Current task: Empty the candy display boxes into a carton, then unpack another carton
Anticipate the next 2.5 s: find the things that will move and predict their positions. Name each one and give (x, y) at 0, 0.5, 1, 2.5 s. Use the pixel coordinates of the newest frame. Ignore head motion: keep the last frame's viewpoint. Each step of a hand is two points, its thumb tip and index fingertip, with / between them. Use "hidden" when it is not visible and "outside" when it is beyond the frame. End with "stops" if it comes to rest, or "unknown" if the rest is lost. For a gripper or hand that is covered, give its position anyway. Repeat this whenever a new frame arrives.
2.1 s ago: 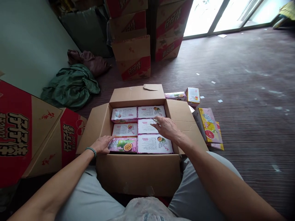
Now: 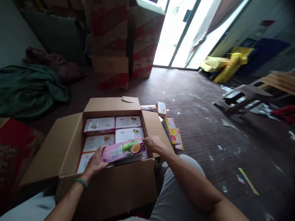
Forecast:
small utility knife: (144, 141) (163, 113) (157, 116) hidden
pink passion fruit candy box: (124, 150) (155, 112) (164, 117) (164, 117)
pink passion fruit candy box: (136, 158) (136, 158) (139, 150) (127, 170)
left hand: (107, 161)/(107, 147) (153, 113)/(148, 117) (126, 135)/(126, 143) (106, 193)/(99, 170)
right hand: (146, 143)/(147, 145) (164, 114)/(161, 118) (159, 117)/(156, 121) (120, 177)/(120, 178)

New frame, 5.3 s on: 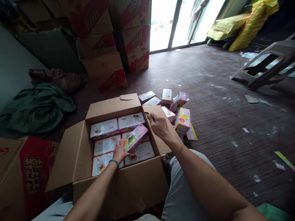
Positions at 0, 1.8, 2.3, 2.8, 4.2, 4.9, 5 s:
small utility knife: (147, 114) (177, 130) (145, 117) (145, 115) (143, 118) (142, 121) (139, 129)
pink passion fruit candy box: (135, 138) (129, 153) (169, 105) (169, 102) stops
pink passion fruit candy box: (131, 121) (131, 121) (131, 121) (134, 121) (132, 130) (124, 141) (127, 156)
left hand: (132, 152)/(125, 140) (114, 172)/(106, 159) (140, 115)/(139, 119) (130, 125)/(123, 117) (128, 141)/(125, 129) (113, 156)/(108, 139) (113, 171)/(106, 151)
right hand: (148, 116)/(148, 120) (173, 135)/(174, 140) (147, 121)/(148, 128) (145, 116)/(148, 122) (144, 119)/(145, 123) (143, 122)/(144, 128) (139, 131)/(141, 137)

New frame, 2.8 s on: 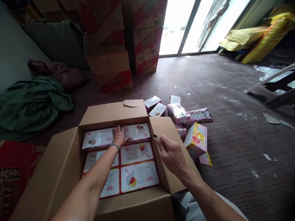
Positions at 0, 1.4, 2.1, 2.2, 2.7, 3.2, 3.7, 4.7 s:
small utility knife: (156, 137) (154, 140) (153, 147) (148, 161) (130, 185) (111, 211) (173, 166) (134, 181)
pink passion fruit candy box: (137, 132) (132, 145) (124, 158) (129, 177) (139, 170) (139, 169) (132, 168) (168, 115)
left hand: (132, 137)/(125, 125) (128, 160)/(126, 143) (105, 195)/(101, 166) outside/(95, 188) outside/(87, 214) outside/(89, 211) outside/(91, 196) (103, 150)/(105, 131)
right hand: (158, 139)/(160, 148) (155, 143)/(155, 148) (155, 150)/(155, 157) (149, 166)/(150, 173) outside (117, 217)/(122, 211) (183, 177)/(179, 175) (138, 182)/(141, 187)

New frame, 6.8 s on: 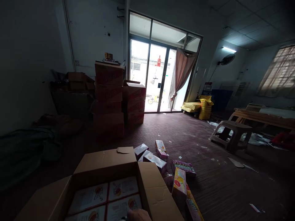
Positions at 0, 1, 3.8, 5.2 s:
pink passion fruit candy box: hidden outside (175, 171) (175, 171)
orange grapefruit candy box: outside outside outside (98, 210)
left hand: (103, 205)/(102, 193) outside (90, 215)/outside (101, 197)/(86, 196)
right hand: outside outside (139, 184)/(141, 191) (141, 182)/(142, 189)

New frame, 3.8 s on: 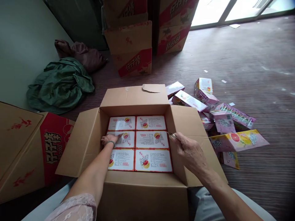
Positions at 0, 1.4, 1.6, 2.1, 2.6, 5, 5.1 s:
small utility knife: (171, 135) (175, 135) (181, 137) (156, 169) (126, 207) (192, 134) (195, 145)
orange grapefruit candy box: (121, 139) (125, 140) (124, 155) (143, 189) (149, 184) (202, 107) (202, 107)
orange grapefruit candy box: (152, 139) (152, 139) (152, 139) (152, 139) (152, 139) (152, 145) (152, 154)
left hand: (123, 135)/(109, 137) (128, 131)/(114, 127) (118, 152)/(103, 139) outside/(110, 189) outside/(113, 191) (147, 150)/(135, 138) (138, 178)/(128, 153)
right hand: (174, 138)/(176, 145) (178, 138)/(177, 143) (183, 140)/(180, 146) (138, 219)/(135, 213) (131, 212)/(133, 205) (194, 139)/(193, 146) (197, 150)/(194, 157)

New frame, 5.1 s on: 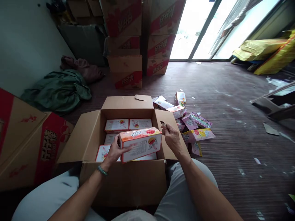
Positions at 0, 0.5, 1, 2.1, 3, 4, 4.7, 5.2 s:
small utility knife: (163, 123) (122, 167) hidden (162, 123) (157, 122) hidden (160, 143) (152, 139)
orange grapefruit candy box: (141, 143) (145, 152) (147, 152) (176, 112) stops
orange grapefruit candy box: (147, 157) (147, 157) (147, 157) (147, 157) (143, 148) (129, 163) (130, 158) (172, 106)
left hand: (132, 147)/(124, 136) (124, 176)/(116, 159) (122, 176)/(116, 159) (138, 133)/(132, 134) (139, 156)/(139, 143) (121, 175)/(113, 157) (114, 170)/(112, 153) (146, 111)/(145, 108)
right hand: (163, 125)/(163, 131) (127, 166)/(127, 166) (131, 161)/(132, 161) (162, 124)/(162, 129) (157, 122)/(158, 127) (115, 167)/(117, 168) (167, 144)/(166, 146) (152, 142)/(152, 147)

